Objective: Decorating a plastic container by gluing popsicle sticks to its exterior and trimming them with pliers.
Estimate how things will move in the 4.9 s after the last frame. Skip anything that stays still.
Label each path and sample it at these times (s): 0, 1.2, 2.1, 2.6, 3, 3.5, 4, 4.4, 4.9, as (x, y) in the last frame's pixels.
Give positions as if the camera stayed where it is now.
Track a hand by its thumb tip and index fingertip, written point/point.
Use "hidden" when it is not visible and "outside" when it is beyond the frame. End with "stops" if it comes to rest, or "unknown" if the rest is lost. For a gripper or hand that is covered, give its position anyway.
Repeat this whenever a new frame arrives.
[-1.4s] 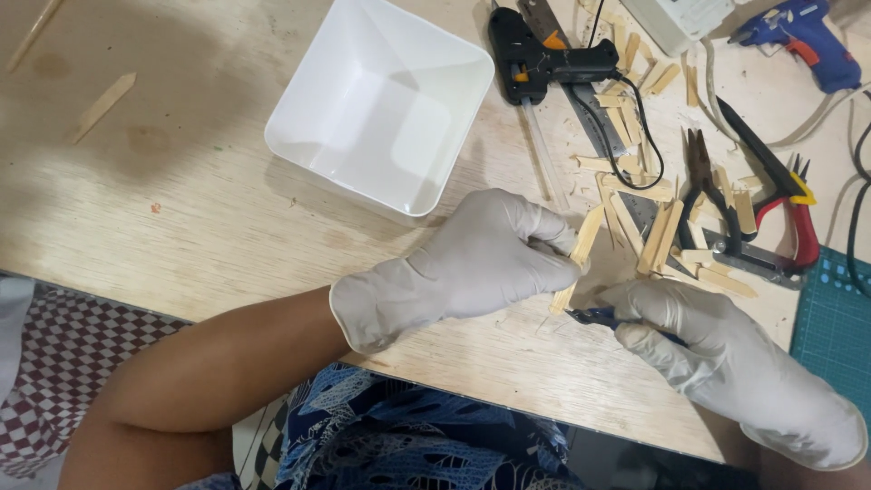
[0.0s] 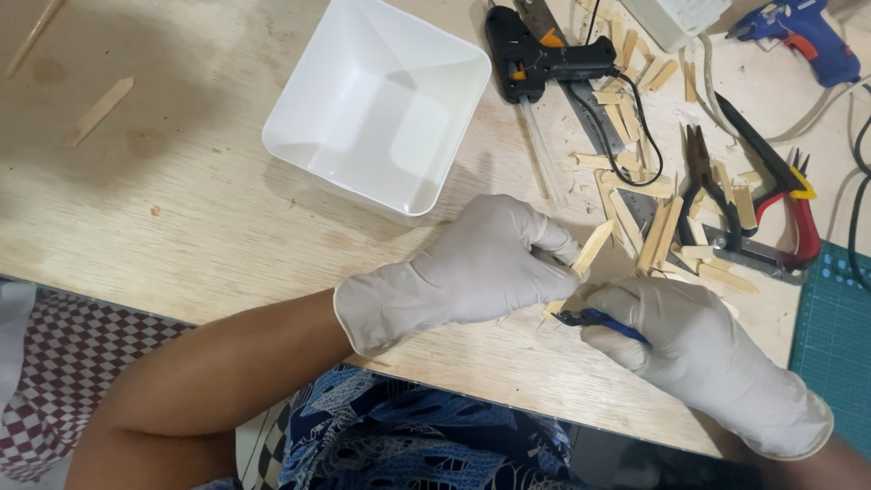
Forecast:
blue-handled cutting pliers: (593, 318) (607, 311) (659, 293) (714, 285) (750, 297) (716, 298) (642, 278) (638, 282) (641, 267)
trimmed wooden popsicle stick: (582, 261) (606, 266) (594, 219) (596, 244) (597, 279) (601, 299) (598, 237) (596, 232) (592, 240)
left hand: (565, 284)/(586, 280) (586, 284)/(598, 283) (592, 242)/(572, 254) (615, 263)/(613, 252) (616, 295)/(616, 282) (613, 309)/(624, 310) (603, 248)/(608, 257) (598, 242)/(608, 244) (600, 250)/(601, 267)
right hand: (591, 332)/(583, 313) (584, 345)/(623, 302) (602, 307)/(617, 281) (683, 281)/(702, 264) (655, 288)/(653, 294) (640, 303)/(644, 297) (654, 306)/(636, 265) (647, 303)/(645, 287) (663, 293)/(633, 256)

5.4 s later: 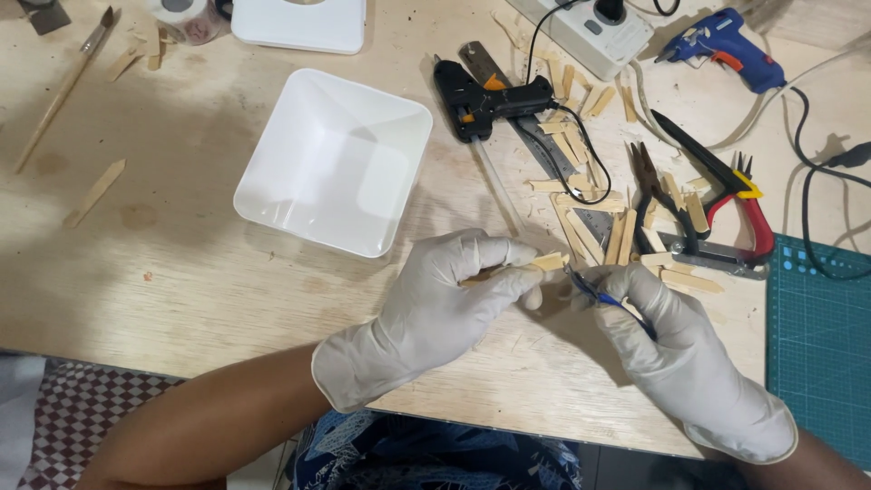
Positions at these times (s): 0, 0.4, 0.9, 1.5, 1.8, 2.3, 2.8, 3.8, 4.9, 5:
blue-handled cutting pliers: (596, 293) (598, 296) (592, 298) (584, 295) (580, 290) (588, 294) (566, 311) (585, 287) stops
trimmed wooden popsicle stick: (533, 265) (535, 270) (535, 275) (535, 272) (535, 271) (540, 279) (534, 273) (552, 280) stops
left hand: (540, 274)/(555, 265) (541, 279)/(544, 292) (541, 282)/(544, 282) (540, 279)/(533, 307) (536, 277)/(541, 262) (531, 284)/(545, 270) (539, 275)/(553, 278) (550, 288)/(558, 273) (557, 299)/(555, 283) (559, 305)/(555, 290)
right hand: (602, 307)/(595, 311) (602, 312)/(602, 296) (591, 313)/(571, 287) (583, 308)/(573, 290) (589, 310)/(563, 278) (572, 297)/(568, 287) (572, 302)/(545, 319) (581, 290)/(584, 258) (589, 274)/(587, 257) (568, 289)/(566, 270)

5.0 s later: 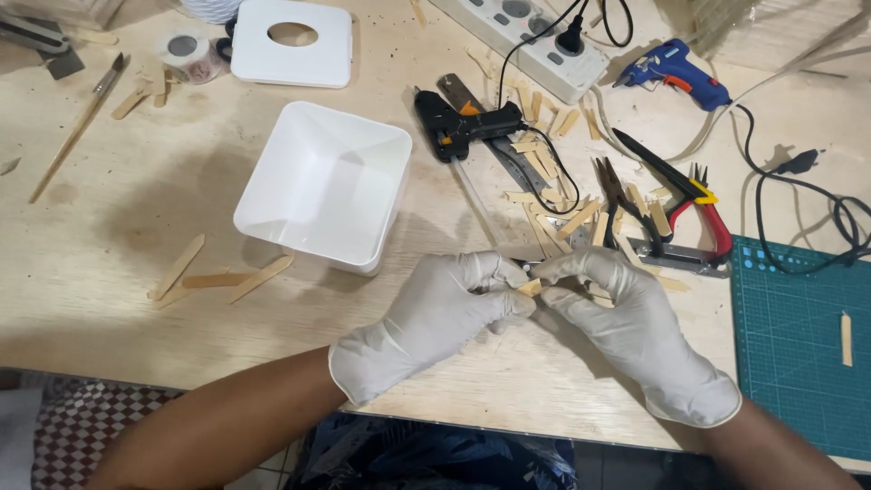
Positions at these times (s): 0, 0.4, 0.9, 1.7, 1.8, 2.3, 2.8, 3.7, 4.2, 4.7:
blue-handled cutting pliers: (549, 283) (549, 283) (569, 257) (552, 296) (559, 287) (548, 293) (544, 299) (544, 298) (558, 305) (540, 298)
trimmed wooden popsicle stick: (527, 289) (494, 235) (489, 232) (502, 277) (504, 276) (507, 285) (504, 289) (503, 289) (504, 292) (494, 262)
left hand: (532, 305)/(529, 292) (493, 240)/(495, 245) (488, 234)/(488, 244) (510, 285)/(511, 278) (508, 285)/(509, 278) (512, 289)/(509, 289) (514, 290)/(523, 288) (516, 288)/(527, 282) (515, 291)/(523, 282) (497, 263)/(512, 251)
right hand: (543, 292)/(540, 275) (535, 306)/(557, 243) (581, 280)/(583, 236) (563, 321)/(539, 284) (573, 317)/(550, 281) (561, 319)/(542, 279) (563, 322)/(539, 288) (559, 314)/(543, 325) (556, 314)/(553, 321) (533, 308)/(534, 263)

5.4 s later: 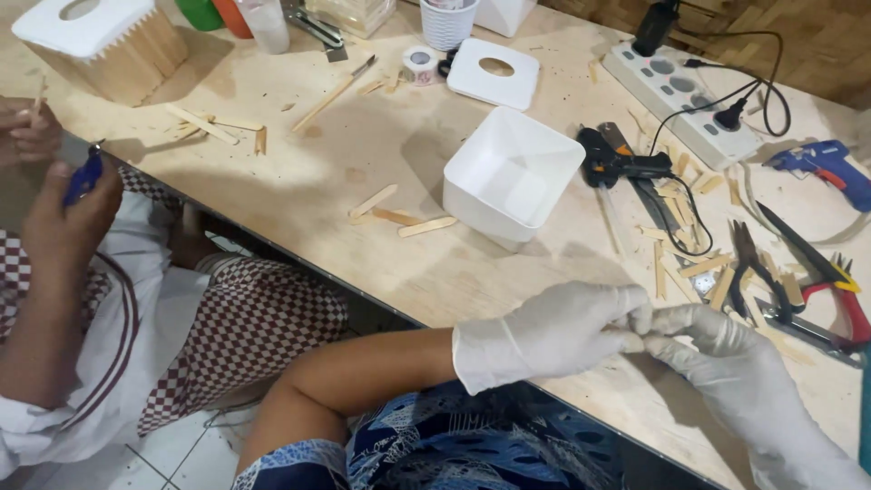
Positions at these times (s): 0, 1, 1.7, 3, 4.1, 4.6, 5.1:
trimmed wooden popsicle stick: hidden (377, 368) (412, 374) (633, 238) (660, 217) (661, 220) (665, 201)
small bunch of popsicle sticks: (397, 216) (395, 225) (393, 262) hidden hidden hidden hidden
left hand: (636, 342)/(635, 338) (372, 368)/(382, 359) (409, 378)/(414, 368) (634, 207)/(651, 207) (654, 232)/(648, 227) (660, 238)/(664, 233) (645, 200)/(652, 198)
right hand: (649, 343)/(641, 331) (419, 224)/(419, 221) (413, 260)/(429, 263) (645, 244)/(647, 245) (674, 234)/(687, 231) (691, 226)/(693, 234) (722, 219)/(715, 239)

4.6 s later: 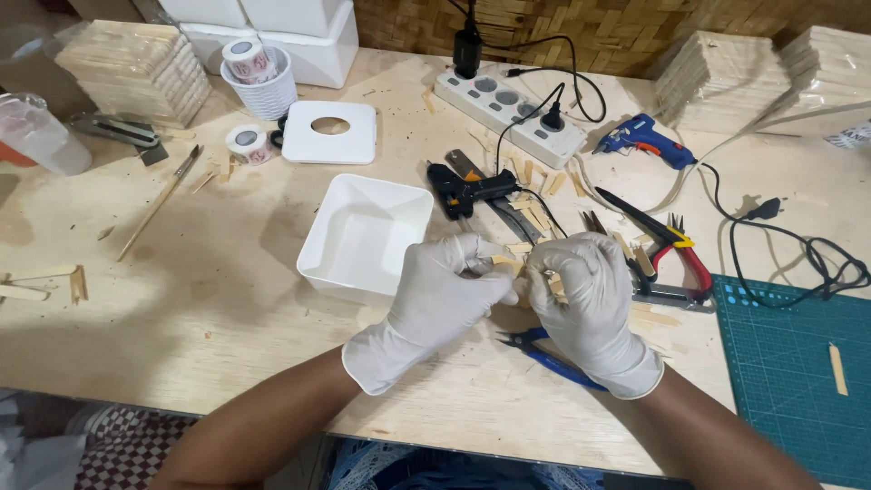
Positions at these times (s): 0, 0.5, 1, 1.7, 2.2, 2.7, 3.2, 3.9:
trimmed wooden popsicle stick: (505, 260) (496, 249) (503, 241) (369, 124) (381, 106) (430, 149) (444, 159) (448, 164)
black hot glue gun: (465, 191) (465, 191) (465, 191) (462, 193) (470, 175) (552, 159) (533, 178) (533, 177)
left hand: (508, 279)/(510, 273) (479, 253)/(485, 248) (510, 264)/(493, 219) (377, 151)/(395, 143) (383, 149)/(395, 137) (427, 195)/(431, 186) (436, 208)/(443, 203) (440, 213)/(445, 205)
right hand: (533, 257)/(536, 265) (554, 244)/(559, 259) (526, 273)/(531, 276) (472, 210)/(470, 185) (483, 195)/(473, 156) (515, 181)/(509, 215) (522, 205)/(532, 238) (510, 204)/(518, 232)

